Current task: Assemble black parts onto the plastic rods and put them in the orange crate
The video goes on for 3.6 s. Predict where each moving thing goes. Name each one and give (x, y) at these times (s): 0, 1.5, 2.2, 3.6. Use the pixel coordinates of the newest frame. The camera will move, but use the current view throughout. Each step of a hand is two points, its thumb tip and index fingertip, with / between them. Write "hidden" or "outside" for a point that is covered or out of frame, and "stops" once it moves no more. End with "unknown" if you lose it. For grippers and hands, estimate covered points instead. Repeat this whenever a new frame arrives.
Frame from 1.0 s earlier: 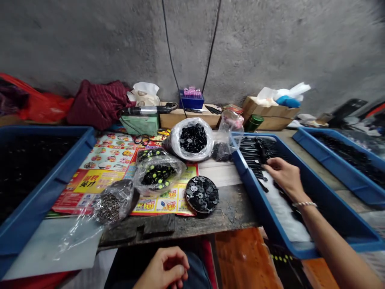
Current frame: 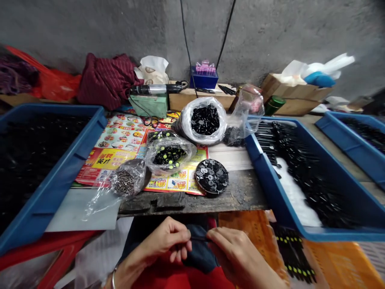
black plastic rod: (199, 238) (225, 236) (230, 231) (217, 237)
small thin washer: hidden hidden (210, 186) (213, 218)
left hand: (194, 231)/(190, 251) (206, 186)/(212, 186) (205, 187)/(210, 190) (205, 218)/(215, 220)
right hand: (214, 243)/(204, 242) (226, 226)/(221, 231) (232, 218)/(225, 224) (214, 230)/(206, 226)

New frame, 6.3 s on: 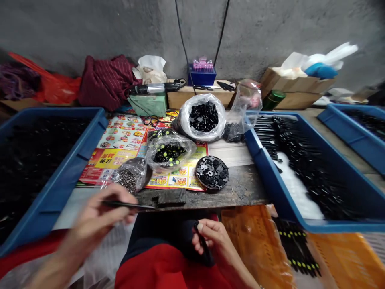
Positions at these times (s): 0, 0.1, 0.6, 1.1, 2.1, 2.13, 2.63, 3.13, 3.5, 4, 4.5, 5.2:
black plastic rod: (203, 243) (205, 240) (210, 237) (212, 234) (207, 249) (207, 250) (209, 253) (203, 245) (203, 238) (209, 241) (207, 226) hidden
black plastic rod: (128, 206) (179, 216) (187, 229) (188, 228) (189, 238) (188, 240) (189, 242) (192, 237) (203, 238) (209, 241) (207, 226) hidden
small thin washer: (196, 226) (200, 221) (206, 219) (207, 216) hidden hidden hidden hidden hidden hidden hidden hidden
round black plastic disc: hidden hidden hidden hidden hidden hidden hidden hidden hidden hidden (194, 159) (210, 186)
left hand: (146, 210)/(143, 207) (171, 218)/(167, 213) (188, 234)/(191, 233) (192, 234)/(193, 237) (195, 229)/(197, 226) (195, 229)/(197, 228) (193, 231)/(195, 234) (195, 232)/(197, 233) (203, 179)/(205, 180) (202, 120)/(205, 118) (195, 163)/(199, 163) (235, 195)/(237, 195)
right hand: (198, 223)/(194, 232) (201, 219)/(197, 229) (206, 217)/(202, 224) (209, 217)/(202, 221) (201, 232)/(195, 235) (200, 233)/(194, 236) (200, 234)/(194, 240) (200, 230)/(194, 242) (206, 230)/(199, 238) (211, 233)/(204, 239) (207, 217)/(200, 223) (202, 239)/(196, 250)

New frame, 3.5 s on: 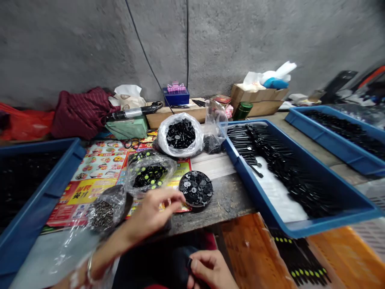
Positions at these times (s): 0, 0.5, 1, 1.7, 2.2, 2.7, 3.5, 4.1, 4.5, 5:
black plastic rod: (191, 271) (200, 273) (196, 255) hidden hidden (201, 267) (197, 272) (194, 275) (192, 282) outside
black plastic rod: (191, 271) (200, 273) (196, 255) hidden hidden (198, 266) (195, 272) (192, 275) (190, 282) outside
round black plastic disc: hidden hidden (173, 181) (191, 207) (206, 230) (193, 250) (193, 263) (189, 265) (187, 274) (180, 282)
left hand: (182, 202)/(185, 203) (180, 139)/(183, 137) (173, 185)/(178, 184) (220, 211)/(223, 211) (205, 230)/(208, 228) (190, 249)/(191, 248) (187, 260)/(195, 265) (185, 268)/(192, 266) (186, 279)/(191, 281) (108, 223)/(115, 219)
right hand: (192, 260)/(189, 272) (200, 262)/(196, 270) (193, 244)/(190, 251) (192, 272)/(187, 288) (200, 260)/(195, 276) (203, 259)/(195, 265) (195, 262)/(191, 280) (194, 266)/(193, 288) (189, 274)/outside (180, 282)/outside

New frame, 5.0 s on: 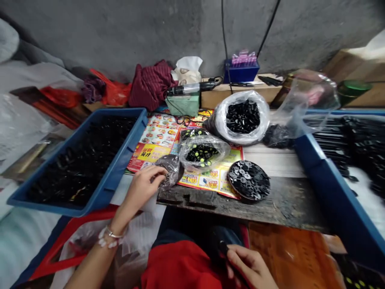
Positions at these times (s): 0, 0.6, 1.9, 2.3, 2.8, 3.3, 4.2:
black plastic rod: (229, 258) (222, 251) (226, 242) (222, 244) (222, 238) (223, 222) (218, 202)
black plastic rod: (229, 258) (222, 251) (226, 242) (222, 244) (222, 238) (223, 222) (218, 202)
round black plastic disc: (223, 248) (217, 242) (224, 234) (218, 237) (219, 232) (219, 218) hidden
left hand: (168, 178)/(172, 177) (162, 171)/(164, 170) (220, 238)/(223, 230) (223, 243)/(220, 232) (217, 240)/(223, 233) (212, 218)/(220, 215) (215, 203)/(226, 198)
right hand: (226, 250)/(226, 269) (222, 243)/(216, 255) (227, 243)/(220, 255) (223, 249)/(217, 262) (224, 244)/(217, 261) (222, 221)/(220, 239) (216, 199)/(219, 215)

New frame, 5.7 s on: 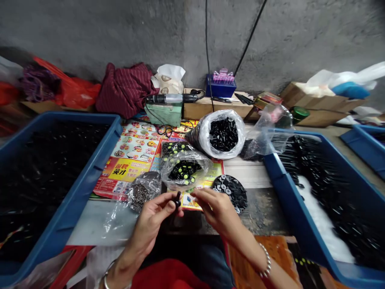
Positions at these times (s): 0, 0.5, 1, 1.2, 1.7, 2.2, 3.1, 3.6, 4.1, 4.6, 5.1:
black plastic rod: (176, 206) (163, 207) (173, 211) (173, 211) (181, 215) (191, 214) (187, 221) (192, 229) (190, 225) (192, 237) (175, 215)
black plastic rod: (176, 206) (163, 207) (173, 211) (173, 211) (181, 215) (191, 214) (183, 232) (187, 240) (187, 234) (192, 237) (175, 215)
round black plastic disc: (177, 201) (161, 192) (168, 193) (168, 194) (180, 205) (190, 205) (178, 210) (181, 215) (185, 216) (191, 219) (175, 209)
left hand: (178, 202)/(180, 197) (165, 192)/(166, 189) (172, 193)/(170, 194) (172, 193)/(171, 195) (189, 210)/(182, 199) (195, 218)/(190, 201) (192, 213)/(188, 213) (194, 220)/(190, 219) (197, 223)/(193, 218) (198, 223)/(200, 217) (180, 212)/(184, 209)
right hand: (196, 200)/(187, 196) (184, 190)/(177, 188) (183, 229)/(180, 232) (183, 229)/(181, 232) (182, 235)/(184, 228) (185, 228)/(193, 233) (200, 241)/(202, 259) (207, 255)/(215, 275) (202, 237)/(190, 247) (195, 251)/(185, 259) (191, 224)/(185, 226)

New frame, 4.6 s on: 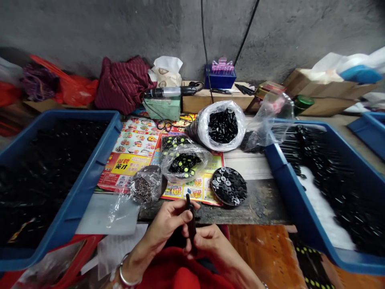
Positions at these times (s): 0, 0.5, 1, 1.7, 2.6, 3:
black plastic rod: (191, 225) (174, 205) (166, 205) (187, 203) (200, 214) (202, 214)
black plastic rod: (191, 225) (174, 205) (166, 205) (187, 203) (200, 214) (202, 214)
round black plastic disc: (189, 209) (173, 199) (170, 201) (187, 202) (201, 212) (203, 211)
left hand: (196, 212)/(198, 207) (178, 201)/(182, 199) (173, 207)/(169, 198) (190, 206)/(188, 196) (200, 218)/(200, 215) (201, 220)/(203, 216)
right hand: (193, 238)/(184, 246) (190, 213)/(184, 215) (174, 171)/(173, 172) (203, 208)/(201, 205) (202, 215)/(205, 212) (205, 213)/(206, 212)

